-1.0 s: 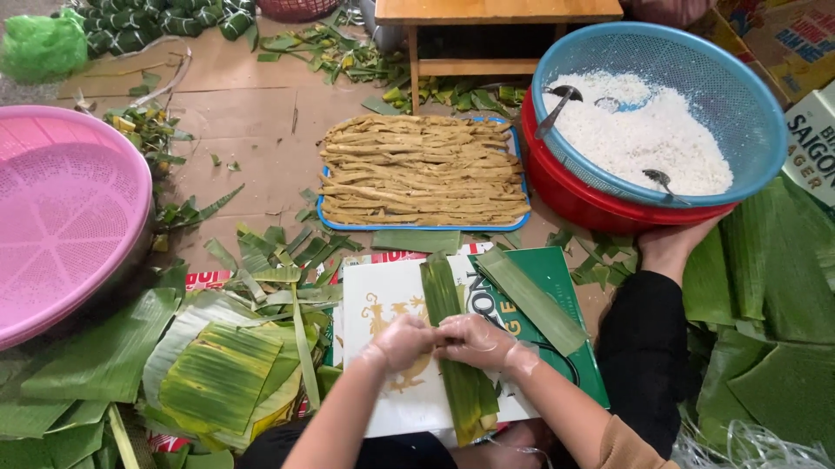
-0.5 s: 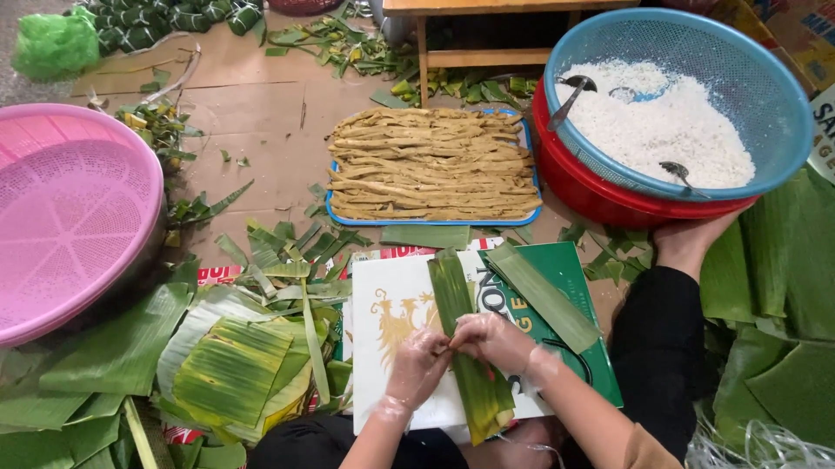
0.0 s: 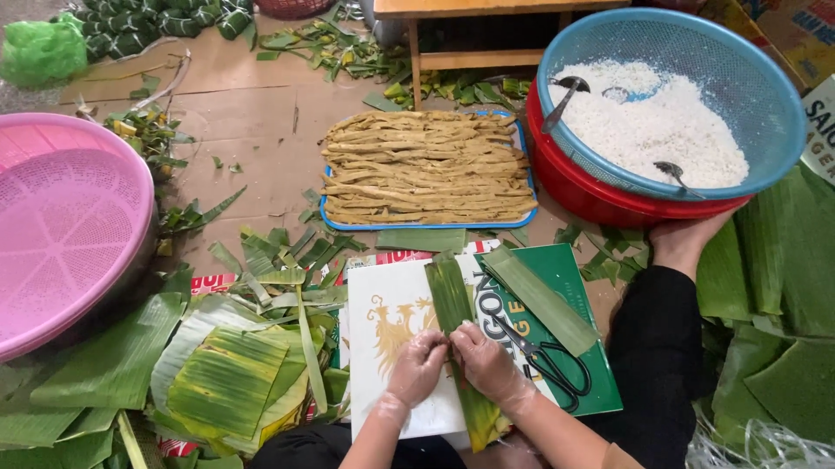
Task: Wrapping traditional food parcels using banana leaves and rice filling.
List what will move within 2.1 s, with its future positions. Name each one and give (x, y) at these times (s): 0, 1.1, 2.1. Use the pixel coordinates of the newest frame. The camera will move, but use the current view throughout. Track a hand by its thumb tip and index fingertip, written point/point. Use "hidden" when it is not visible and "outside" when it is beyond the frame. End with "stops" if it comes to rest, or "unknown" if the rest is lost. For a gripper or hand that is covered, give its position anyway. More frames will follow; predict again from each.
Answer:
thin brown tying strip: (451, 344) (458, 341) (473, 344)
left hand: (441, 349)/(451, 345) (443, 323)/(437, 326) (461, 366)/(470, 382)
right hand: (456, 347)/(451, 336) (471, 345)/(483, 344) (476, 298)/(474, 308)

